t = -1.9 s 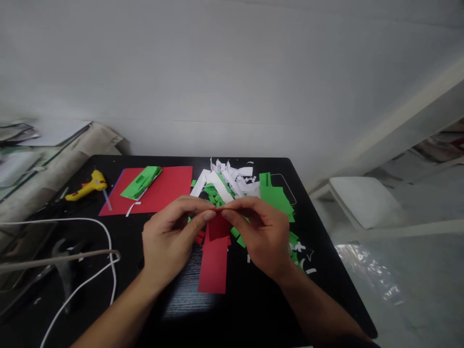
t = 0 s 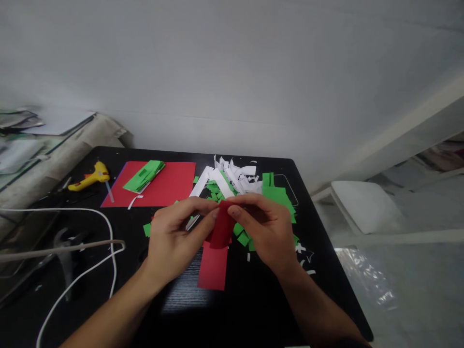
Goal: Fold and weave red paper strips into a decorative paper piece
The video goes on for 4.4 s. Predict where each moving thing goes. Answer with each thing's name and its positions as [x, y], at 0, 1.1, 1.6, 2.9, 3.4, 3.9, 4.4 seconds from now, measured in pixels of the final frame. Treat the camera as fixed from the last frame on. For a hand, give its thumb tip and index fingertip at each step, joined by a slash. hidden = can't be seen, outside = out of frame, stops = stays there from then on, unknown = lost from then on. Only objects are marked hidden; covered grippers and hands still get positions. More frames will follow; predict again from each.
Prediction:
folded red paper strip: [222, 225] [221, 224] [220, 226] [225, 198] [230, 199] [225, 199] [222, 202]
left hand: [215, 211]/[218, 209] [215, 210]/[218, 209] [217, 208]/[220, 207] [212, 203]/[218, 197] [211, 204]/[210, 197] [221, 212]/[214, 185] [214, 209]/[209, 189]
right hand: [227, 208]/[228, 201] [229, 207]/[229, 207] [224, 209]/[224, 212] [234, 197]/[228, 189] [226, 214]/[232, 182] [228, 205]/[230, 185] [231, 207]/[231, 191]

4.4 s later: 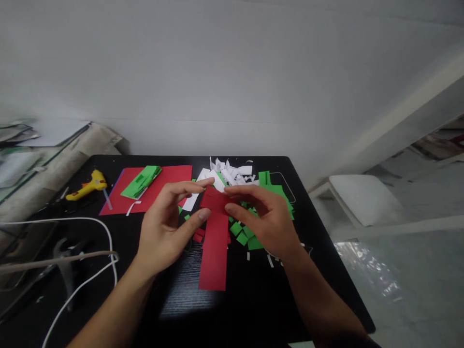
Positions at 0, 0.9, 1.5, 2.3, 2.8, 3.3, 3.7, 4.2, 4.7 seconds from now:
folded red paper strip: [215, 202] [216, 200] [217, 207] [226, 225] [218, 235] stops
left hand: [208, 210]/[202, 191] [213, 205]/[207, 190] [213, 206]/[215, 197] [208, 202]/[212, 198] [209, 203]/[212, 204] [210, 206]/[215, 199] [212, 211]/[216, 206] stops
right hand: [225, 206]/[224, 191] [228, 204]/[216, 190] [225, 204]/[214, 201] [230, 200]/[223, 194] [221, 209]/[217, 198] [221, 206]/[219, 197] [220, 206]/[218, 197] [219, 204]/[217, 197] [220, 203]/[220, 200]

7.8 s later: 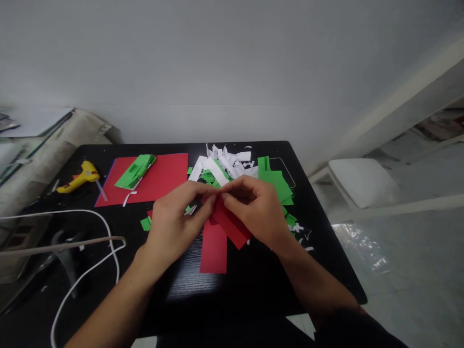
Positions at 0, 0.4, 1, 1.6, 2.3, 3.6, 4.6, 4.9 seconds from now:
left hand: [212, 198]/[217, 195] [213, 198]/[216, 195] [213, 198]/[216, 194] [213, 198]/[216, 195] [214, 202]/[213, 202] [209, 200]/[210, 201] [203, 193]/[206, 193] [205, 194]/[207, 195]
right hand: [222, 196]/[220, 194] [221, 196]/[220, 195] [221, 196]/[221, 195] [220, 197]/[220, 197] [219, 200]/[218, 200] [216, 198]/[211, 197] [218, 192]/[212, 190] [217, 190]/[210, 192]

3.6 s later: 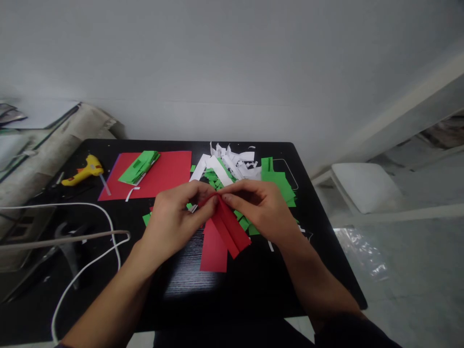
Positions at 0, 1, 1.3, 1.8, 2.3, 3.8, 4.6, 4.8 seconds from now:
left hand: [213, 198]/[214, 199] [208, 190]/[211, 191] [209, 192]/[212, 193] [220, 201]/[217, 205] [207, 201]/[215, 199] [211, 211]/[225, 219] [201, 194]/[207, 186] [208, 192]/[208, 198]
right hand: [221, 196]/[216, 195] [223, 191]/[217, 188] [222, 188]/[215, 190] [212, 204]/[215, 195] [226, 197]/[220, 196] [228, 195]/[219, 189] [226, 192]/[219, 181] [228, 190]/[218, 182]

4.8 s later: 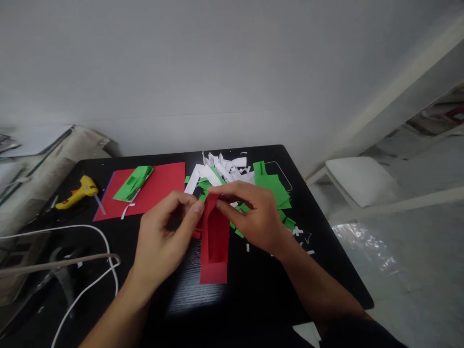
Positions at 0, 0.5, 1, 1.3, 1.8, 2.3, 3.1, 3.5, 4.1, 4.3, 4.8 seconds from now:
folded red paper strip: [217, 229] [213, 226] [215, 228] [214, 229] [209, 236] [219, 239] [221, 243] [222, 246] [217, 247] [213, 247] [218, 246]
left hand: [198, 204]/[199, 210] [200, 204]/[205, 216] [203, 204]/[200, 225] [206, 203]/[204, 221] [204, 202]/[214, 212] [205, 202]/[204, 223] [205, 202]/[206, 218] [204, 205]/[206, 204] [205, 207]/[209, 206] stops
right hand: [217, 200]/[206, 194] [218, 199]/[209, 205] [218, 203]/[204, 207] [220, 200]/[209, 205] [218, 202]/[204, 203] [216, 205]/[210, 204] [215, 208]/[210, 208] [213, 209]/[209, 207] [213, 210]/[210, 206] [211, 211]/[208, 206] [213, 209]/[211, 204]

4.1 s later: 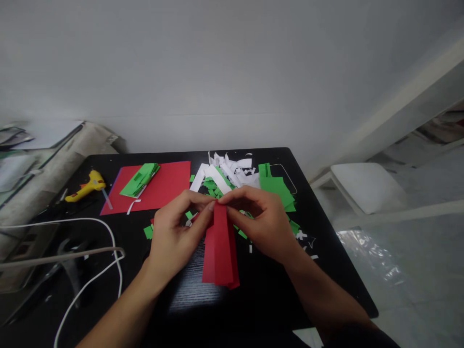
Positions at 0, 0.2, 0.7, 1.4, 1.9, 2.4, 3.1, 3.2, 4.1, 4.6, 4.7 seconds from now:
folded red paper strip: [224, 246] [219, 246] [225, 245] [214, 236] [210, 240] [208, 243] [211, 236] [213, 236] [210, 241] stops
left hand: [212, 206]/[216, 205] [213, 205]/[215, 203] [212, 208]/[218, 204] [213, 216]/[213, 212] [212, 212]/[214, 209] [210, 213]/[212, 211] [213, 214]/[216, 208] [213, 213]/[215, 212] stops

